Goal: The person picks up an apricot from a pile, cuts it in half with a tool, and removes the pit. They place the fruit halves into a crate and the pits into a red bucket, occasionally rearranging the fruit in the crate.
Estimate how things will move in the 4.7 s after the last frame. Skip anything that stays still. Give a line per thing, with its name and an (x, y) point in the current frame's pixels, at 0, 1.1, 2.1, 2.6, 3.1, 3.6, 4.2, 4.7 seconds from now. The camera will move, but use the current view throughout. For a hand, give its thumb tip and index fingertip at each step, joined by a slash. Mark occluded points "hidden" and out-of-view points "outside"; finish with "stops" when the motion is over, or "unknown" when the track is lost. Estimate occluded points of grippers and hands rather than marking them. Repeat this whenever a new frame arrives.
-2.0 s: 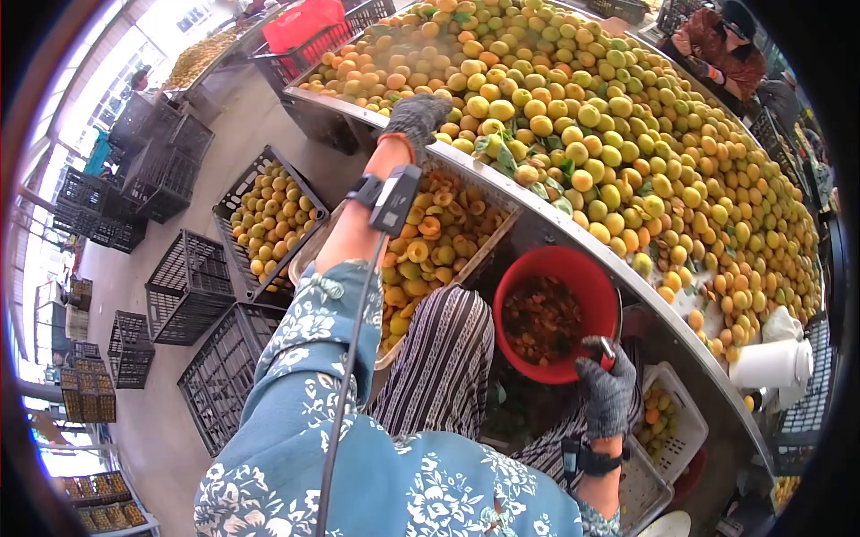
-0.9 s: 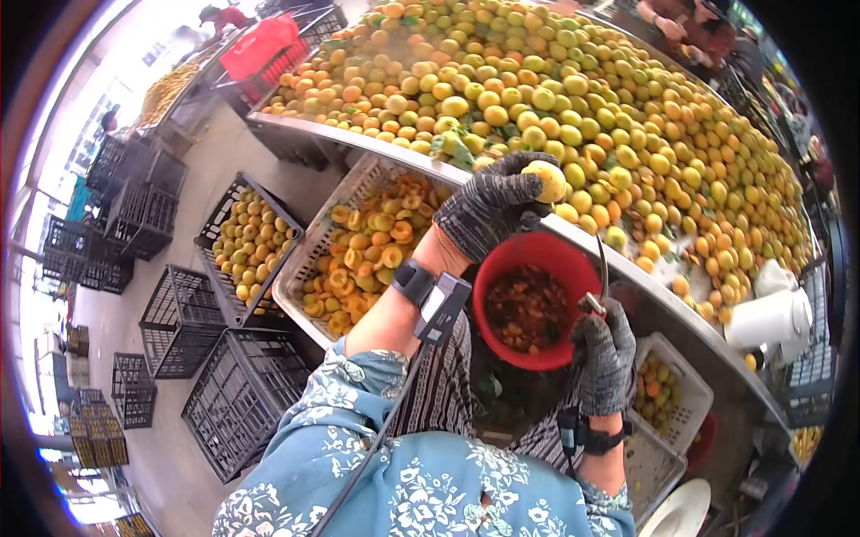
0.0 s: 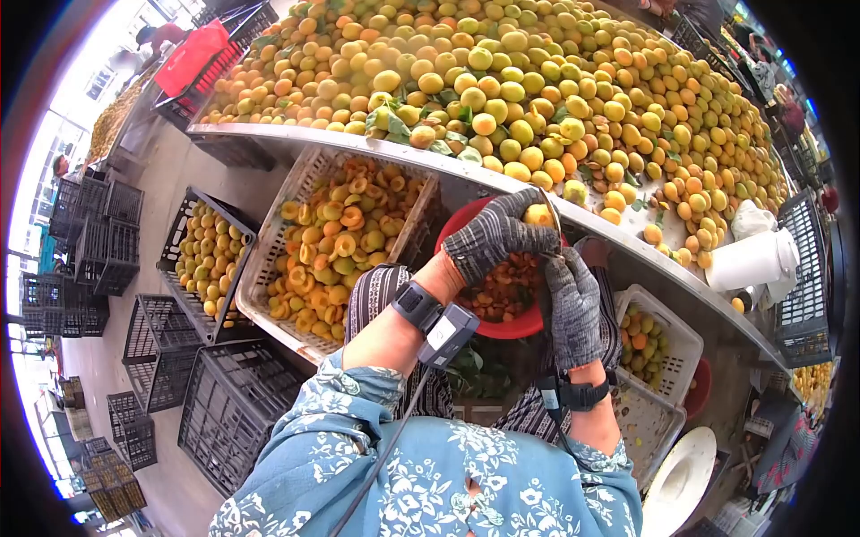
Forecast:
curved knife with red handle: (560, 248) (558, 251) (552, 243) (549, 252) stops
yellow apricot: (539, 217) (550, 228) (544, 227) (544, 229) (546, 237) (536, 228) (540, 234) (549, 244)
left hand: (557, 234)/(555, 222) (545, 206)/(558, 206) (558, 223)/(558, 218) (533, 199)/(550, 213) (547, 217)/(558, 220) (544, 205)/(545, 208) (541, 211)/(549, 218) (553, 222)/(556, 244)
right hand: (552, 263)/(543, 260) (548, 263)/(539, 255) (545, 258)/(536, 252) (537, 259)/(531, 246) (539, 259)/(533, 248) (533, 266)/(530, 257) (533, 262)/(539, 249) (537, 268)/(529, 263)

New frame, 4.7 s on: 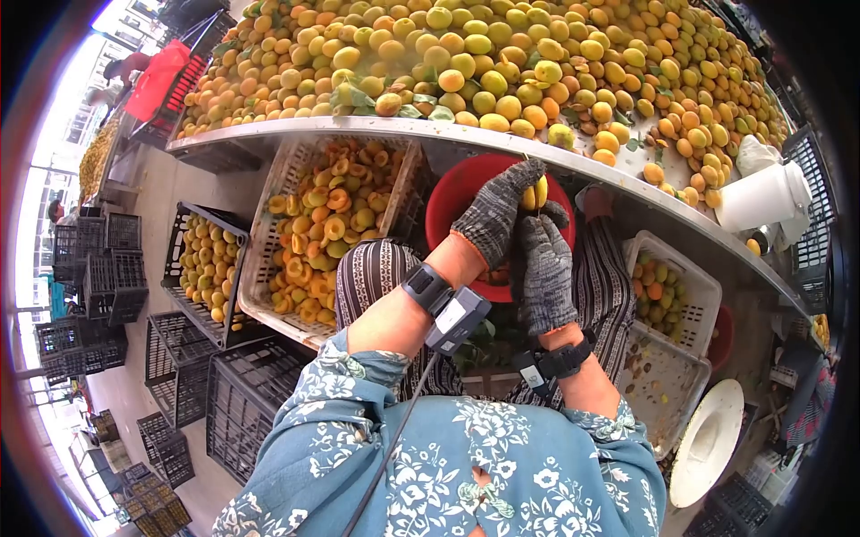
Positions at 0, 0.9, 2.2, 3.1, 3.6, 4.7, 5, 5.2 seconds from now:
curved knife with red handle: (535, 207) (543, 206) (552, 197) (546, 208) (539, 208) stops
left hand: (534, 167)/(542, 191) (532, 157)/(545, 168) (550, 178)/(554, 181) (532, 160)/(545, 171) (532, 168)/(549, 191) (531, 160)/(541, 177) (529, 166)/(543, 182) (535, 169)/(545, 185)
right hand: (526, 221)/(517, 217) (533, 218)/(525, 211) (541, 233)/(538, 213) (538, 221)/(530, 220) (538, 223)/(530, 218) (533, 221)/(527, 220) (523, 215)/(515, 211) (526, 233)/(524, 224)

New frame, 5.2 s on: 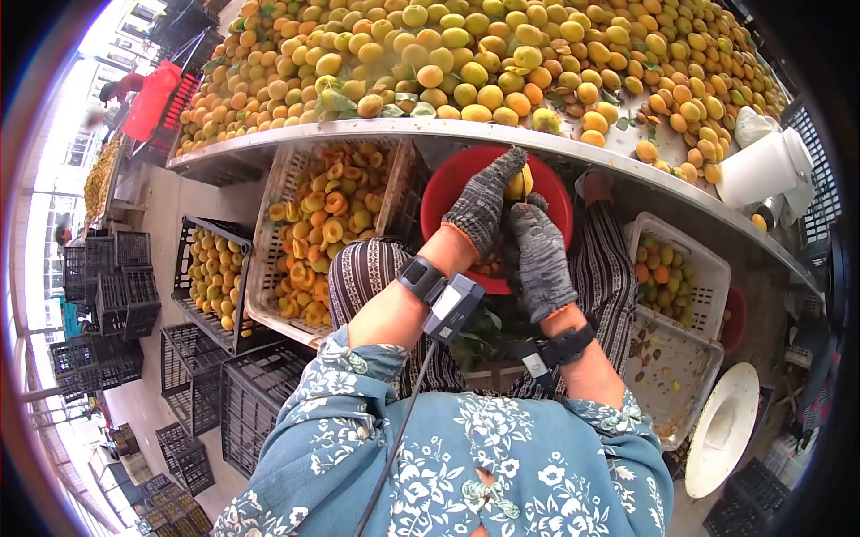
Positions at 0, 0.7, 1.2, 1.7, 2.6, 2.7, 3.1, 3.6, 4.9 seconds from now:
curved knife with red handle: (523, 193) (530, 205) (530, 199) (541, 200) (526, 201) (528, 197) (536, 199) (538, 202) (546, 201)
yellow apricot: (519, 181) (517, 179) (519, 174) (534, 185) (520, 180) (522, 180) (537, 191) (542, 198) (534, 178)
left hand: (516, 155)/(529, 171) (510, 146)/(522, 157) (535, 160)/(528, 166) (536, 166)/(542, 161) (516, 154)/(524, 158) (519, 157)/(526, 162) (532, 170)/(543, 176) (537, 178)/(546, 184) (548, 190)/(543, 168)
right hand: (514, 222)/(511, 212) (521, 221)/(525, 208) (521, 206)/(525, 195) (533, 217)/(535, 201) (523, 208)/(533, 199) (521, 206)/(526, 199) (529, 210)/(516, 210) (539, 221)/(524, 214) (538, 213)/(543, 206)

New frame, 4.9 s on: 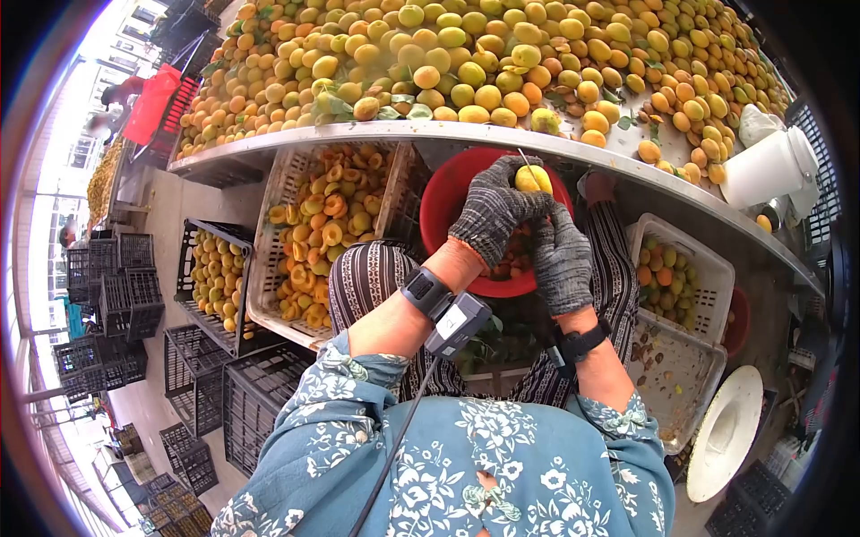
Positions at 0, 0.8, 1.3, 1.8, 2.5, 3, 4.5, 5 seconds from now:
curved knife with red handle: (546, 204) (534, 200) (591, 205) (558, 179) (613, 182) (581, 190) (653, 161) (639, 161)
yellow apricot: (532, 181) (534, 191) (525, 181) (533, 198) (538, 210) (527, 234) (547, 237) (544, 242)
left hand: (547, 194)/(541, 170) (529, 178)/(536, 183) (512, 163)/(527, 164) (520, 180)/(535, 180) (532, 189)/(551, 181) (540, 221)/(557, 203) (555, 241)/(563, 211) (555, 225)/(564, 210)
right hand: (537, 217)/(542, 209) (527, 220)/(518, 217) (570, 218)/(571, 211) (542, 192)/(545, 176) (591, 188)/(582, 182) (562, 201)/(555, 181) (612, 144)/(613, 138) (600, 146)/(602, 140)

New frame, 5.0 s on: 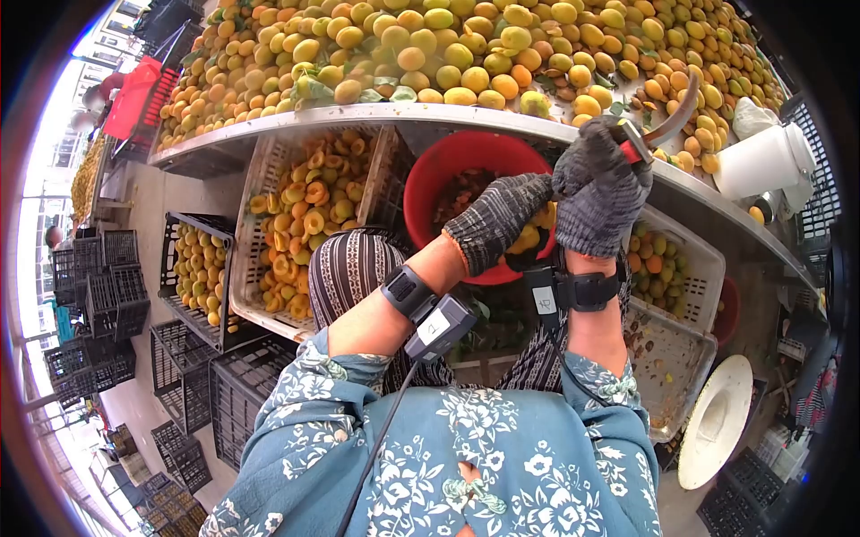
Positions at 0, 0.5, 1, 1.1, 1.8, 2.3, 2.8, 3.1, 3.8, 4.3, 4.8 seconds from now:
curved knife with red handle: (637, 146) (643, 152) (639, 146) (636, 143) (565, 172) (570, 169) (595, 175) (567, 174) (583, 192) (599, 209) (612, 222)
yellow apricot: (533, 228) (531, 227) (527, 210) (526, 209) (535, 185) (529, 185) (524, 185) (521, 176) (520, 215) (517, 219) (377, 154)
apricot pit with yellow flesh: hidden hidden hidden hidden hidden hidden hidden hidden (539, 204) (537, 207) (557, 221)
left hand: (545, 211)/(555, 195) (538, 186)/(549, 194) (533, 212)/(535, 177) (536, 214)/(536, 170) (532, 167)/(533, 164) (533, 167)/(534, 171) (539, 169)/(536, 170) (539, 171)/(530, 168) (538, 177)/(542, 180) (539, 200)/(548, 194) (347, 107)/(393, 118)
right hand: (596, 129)/(598, 124) (637, 138)/(618, 151) (632, 128)/(615, 144) (631, 125)/(614, 139) (554, 166)/(537, 168) (549, 181)/(537, 173) (554, 183)/(558, 167) (537, 187)/(536, 170) (548, 200)/(549, 183) (553, 214)/(562, 190) (571, 236)/(570, 203)

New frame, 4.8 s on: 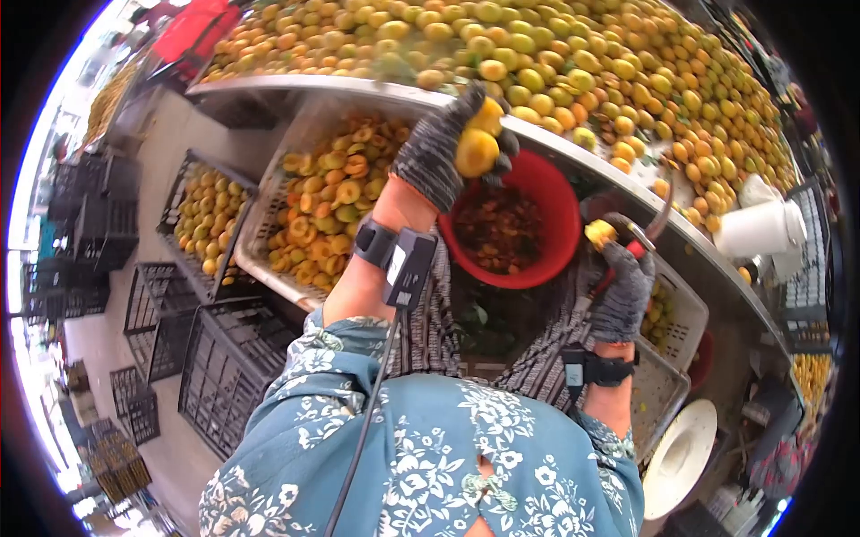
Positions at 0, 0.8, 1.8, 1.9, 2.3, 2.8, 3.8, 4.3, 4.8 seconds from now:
curved knife with red handle: (641, 243) (611, 278) (531, 197) (525, 200) (520, 195) (515, 200) (525, 202) stops
left hand: (471, 92)/(498, 115) (244, 186)/(250, 180) (358, 183)/(317, 162) (356, 165)/(318, 145) (364, 116)/(341, 114) (404, 155)/(387, 135) (332, 244)/(320, 224) (288, 236)/(285, 217) (340, 181)/(313, 168)
right hand: (610, 246)/(611, 223) (585, 282)/(590, 261) (509, 212)/(513, 197) (507, 214)/(511, 199) (500, 211)/(502, 197) (499, 216)/(499, 199) (503, 220)/(507, 200) stops

